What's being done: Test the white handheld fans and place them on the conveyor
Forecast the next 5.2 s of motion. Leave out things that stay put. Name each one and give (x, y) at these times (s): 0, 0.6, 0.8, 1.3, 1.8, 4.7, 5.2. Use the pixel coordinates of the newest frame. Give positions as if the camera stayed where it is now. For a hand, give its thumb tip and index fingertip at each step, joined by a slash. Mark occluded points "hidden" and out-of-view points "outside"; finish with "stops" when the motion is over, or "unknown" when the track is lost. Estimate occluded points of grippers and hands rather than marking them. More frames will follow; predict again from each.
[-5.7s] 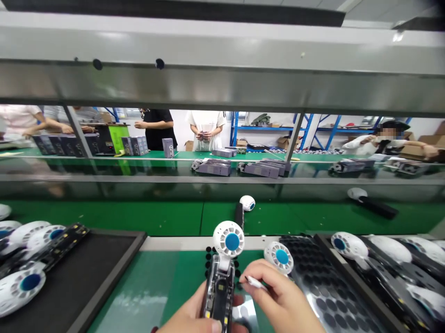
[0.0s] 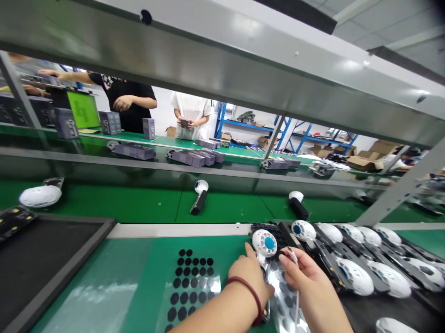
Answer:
white handheld fan with black handle: (264, 262) (206, 278) (206, 279) (206, 277) (205, 274) (209, 186) (209, 186)
white handheld fan with black handle: (43, 193) (43, 193) (43, 193) (43, 193) (43, 193) (43, 193) (167, 201)
white charging cable: (293, 259) (216, 287) (213, 291) (210, 295) (215, 287) (194, 251) (195, 248)
left hand: (272, 291)/(248, 251) (215, 315)/(203, 265) (214, 313)/(203, 263) (215, 314)/(207, 265) (215, 313)/(206, 266) (145, 273)/(178, 245) (160, 199)/(166, 189)
right hand: (279, 254)/(277, 251) (218, 290)/(208, 286) (214, 289)/(207, 297) (216, 294)/(207, 303) (215, 294)/(207, 276) (199, 252)/(187, 255) (199, 257)/(190, 253)

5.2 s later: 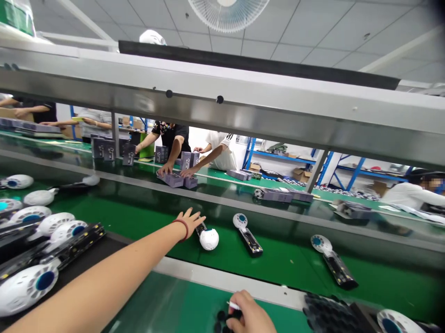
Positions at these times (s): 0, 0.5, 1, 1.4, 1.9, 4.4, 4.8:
white handheld fan with black handle: (205, 235) (229, 218) (206, 289) (201, 319) outside outside outside
white charging cable: (234, 306) (234, 321) (225, 321) (257, 321) (244, 330) hidden outside
left hand: (198, 230)/(203, 220) (220, 229)/(219, 218) (212, 285)/(202, 302) outside/(208, 317) outside outside outside
right hand: (239, 323)/(228, 313) (237, 326)/(230, 323) (237, 320)/(223, 320) (238, 320)/(236, 326) outside unknown

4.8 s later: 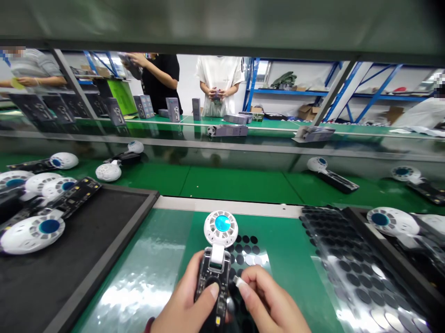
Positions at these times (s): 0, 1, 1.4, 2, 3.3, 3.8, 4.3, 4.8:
white handheld fan with black handle: (217, 264) (227, 268) (216, 171) (280, 157) stops
white handheld fan with black handle: (110, 169) (110, 169) (110, 169) (110, 169) (110, 169) (110, 169) (188, 168) (178, 198)
white charging cable: (239, 282) (239, 297) (245, 281) (253, 261) (217, 222) (249, 203) (247, 203) (251, 202)
left hand: (220, 278)/(216, 254) (209, 262)/(213, 251) (219, 177)/(217, 173) (226, 282)/(217, 224) unknown
right hand: (239, 284)/(239, 296) (241, 291)/(246, 308) unknown

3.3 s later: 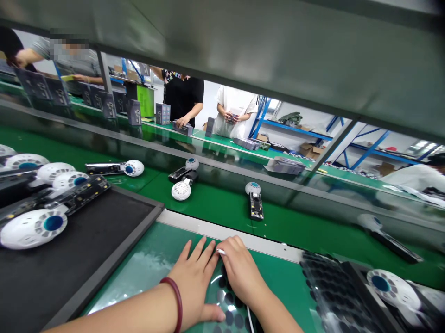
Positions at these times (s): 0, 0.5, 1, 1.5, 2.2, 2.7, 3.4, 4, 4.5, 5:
white handheld fan with black handle: (182, 189) (182, 189) (205, 193) (208, 233) (206, 256) (207, 259) (210, 264) (209, 262) (211, 263) (217, 250)
white charging cable: (221, 252) (257, 238) (253, 237) (257, 236) (253, 240) (235, 262) (222, 268) (220, 270) (216, 272) (221, 278)
right hand: (224, 252)/(217, 256) (250, 235)/(242, 235) (243, 235)/(241, 229) (244, 233)/(246, 232) (238, 237)/(238, 240) (217, 265)/(214, 270) (218, 266)/(209, 274) (220, 272)/(209, 271) (222, 272)/(205, 258) unknown

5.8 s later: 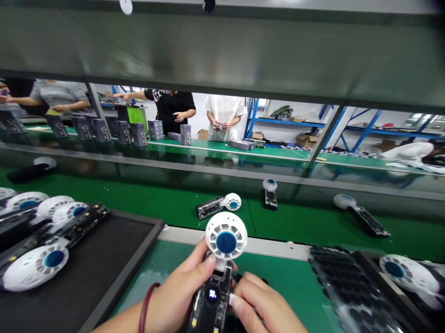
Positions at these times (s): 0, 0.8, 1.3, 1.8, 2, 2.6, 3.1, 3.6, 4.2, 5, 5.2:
white handheld fan with black handle: (218, 273) (198, 193) (211, 198) stops
white handheld fan with black handle: (270, 193) (282, 193) (290, 222) (243, 240) (236, 279) (237, 284) (240, 283) (239, 282) (240, 283) (242, 281) (242, 280)
white charging cable: (233, 300) (281, 207) (308, 238) (289, 289) (275, 279) (297, 302) (270, 300) (264, 306) (266, 312) stops
left hand: (219, 256)/(226, 241) (199, 182)/(196, 176) (272, 231)/(275, 234) (248, 235)/(246, 232) (237, 267)/(236, 264) (231, 270)/(233, 264) (232, 271)/(241, 266) (233, 272)/(239, 262) (233, 273)/(242, 269) (233, 272)/(239, 268) (233, 272)/(238, 269)
right hand: (230, 297)/(230, 316) (277, 207)/(279, 204) (301, 230)/(294, 238) (278, 283)/(270, 280) (269, 281)/(261, 280) (272, 295)/(273, 304) (247, 295)/(245, 301) (244, 295)/(242, 302) (244, 298)/(243, 306) stops

